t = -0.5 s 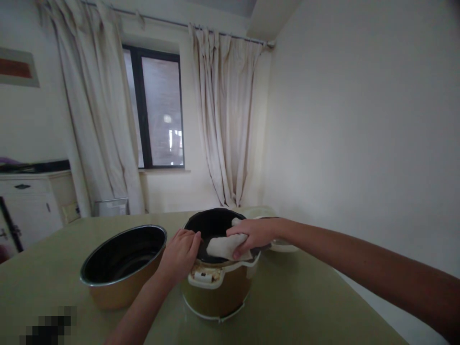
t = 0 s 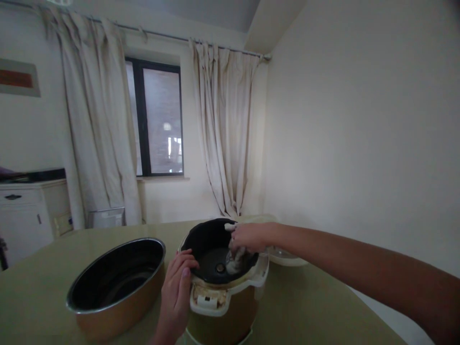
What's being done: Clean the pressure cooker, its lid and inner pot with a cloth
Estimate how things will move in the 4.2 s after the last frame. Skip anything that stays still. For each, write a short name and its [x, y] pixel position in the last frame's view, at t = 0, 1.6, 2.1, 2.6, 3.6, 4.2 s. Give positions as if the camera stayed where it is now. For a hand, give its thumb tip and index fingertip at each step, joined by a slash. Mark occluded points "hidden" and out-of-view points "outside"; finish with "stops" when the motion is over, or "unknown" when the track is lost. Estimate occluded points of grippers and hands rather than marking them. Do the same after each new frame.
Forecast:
white patterned cloth: [234, 253] [225, 240] [229, 242] [233, 244] [244, 245] [230, 255]
left hand: [187, 269]/[199, 270] [197, 261]/[200, 262] [205, 265]/[210, 265] [221, 268]/[218, 275] [211, 252]/[207, 270] [209, 251]/[210, 263]
right hand: [246, 251]/[235, 258] [228, 237]/[229, 241] unknown

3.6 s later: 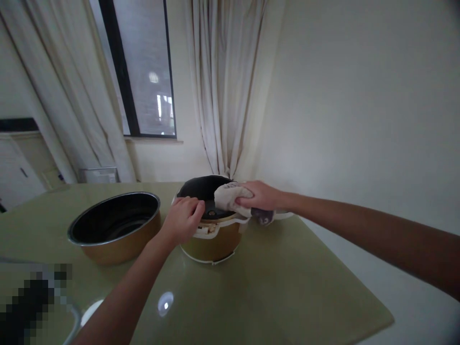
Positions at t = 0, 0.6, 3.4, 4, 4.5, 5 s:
white patterned cloth: [236, 199] [222, 207] [260, 151] [253, 195] [248, 202] [245, 210]
left hand: [204, 202]/[200, 217] [202, 202]/[203, 212] [182, 209]/[175, 193] [199, 202]/[203, 216] [206, 205]/[206, 219] [213, 208]/[212, 217]
right hand: [233, 200]/[233, 197] [223, 214]/[222, 206] [261, 135]/[267, 131] [249, 189]/[248, 182] [246, 204]/[245, 191] [243, 220]/[236, 199]

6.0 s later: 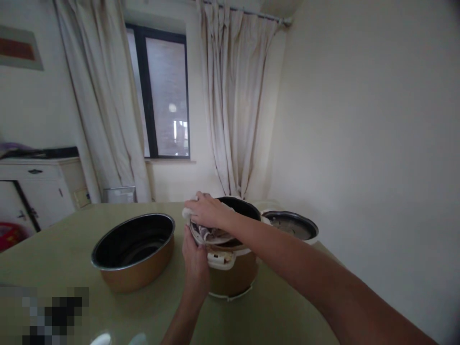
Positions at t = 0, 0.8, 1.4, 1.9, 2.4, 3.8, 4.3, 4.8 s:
white patterned cloth: [207, 228] [235, 232] [231, 226] [229, 235] [234, 240] [241, 236] [239, 234] [229, 234]
left hand: [202, 240]/[193, 220] [199, 245]/[207, 231] [202, 244]/[211, 239] [203, 243]/[212, 237] [202, 243]/[211, 237] [141, 238]/[163, 270] [175, 231]/[191, 223] [198, 218]/[195, 209]
right hand: [192, 216]/[188, 208] [236, 234]/[228, 227] [229, 222]/[221, 222] [209, 236]/[212, 240] [222, 254]/[218, 239] [242, 251]/[230, 227] [242, 250]/[229, 227] [238, 238]/[223, 231]

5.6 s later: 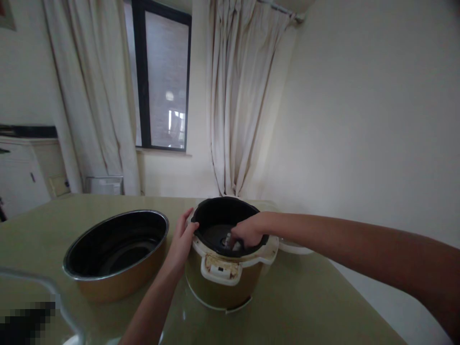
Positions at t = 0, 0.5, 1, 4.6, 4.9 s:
white patterned cloth: [232, 241] [207, 208] [240, 237] [199, 239] [259, 243]
right hand: [245, 245]/[231, 250] [213, 233]/[214, 235] [213, 239]/[217, 239] [217, 261]/[199, 258] [283, 260]/[264, 262]

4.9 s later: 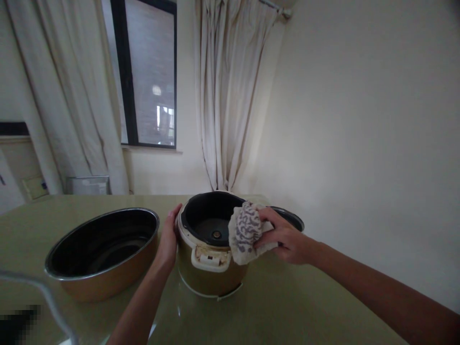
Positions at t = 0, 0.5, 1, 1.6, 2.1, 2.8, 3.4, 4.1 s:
white patterned cloth: [247, 232] [218, 235] [232, 235] [186, 222] [202, 194] [258, 195] [244, 204] [247, 228]
left hand: [170, 210]/[182, 204] [175, 209]/[182, 203] [174, 208]/[183, 203] [171, 206]/[188, 204] [186, 211]/[178, 203] stops
right hand: [269, 246]/[252, 249] [227, 262]/[226, 253] [237, 255]/[240, 248] [184, 239]/[192, 228] [197, 194]/[199, 189] [243, 180]/[246, 177] [240, 214]/[241, 209] [259, 262]/[242, 229]

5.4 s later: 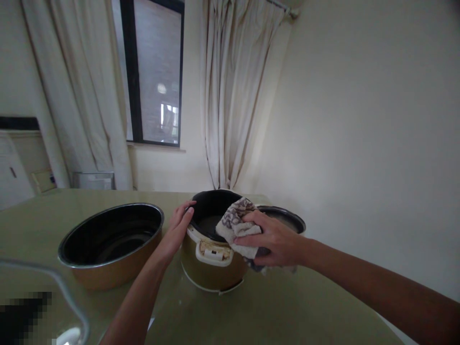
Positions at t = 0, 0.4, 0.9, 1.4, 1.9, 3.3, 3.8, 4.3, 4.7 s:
white patterned cloth: [241, 227] [221, 229] [218, 229] [214, 230] [227, 231] [211, 230] [214, 233] [219, 232] [226, 231]
right hand: [249, 258]/[235, 242] [216, 246]/[205, 238] [223, 249]/[209, 249] [214, 246]/[202, 246] [232, 252]/[218, 250] [207, 245]/[199, 241] [216, 248]/[203, 246] [226, 252]/[212, 249] [235, 257]/[222, 252]

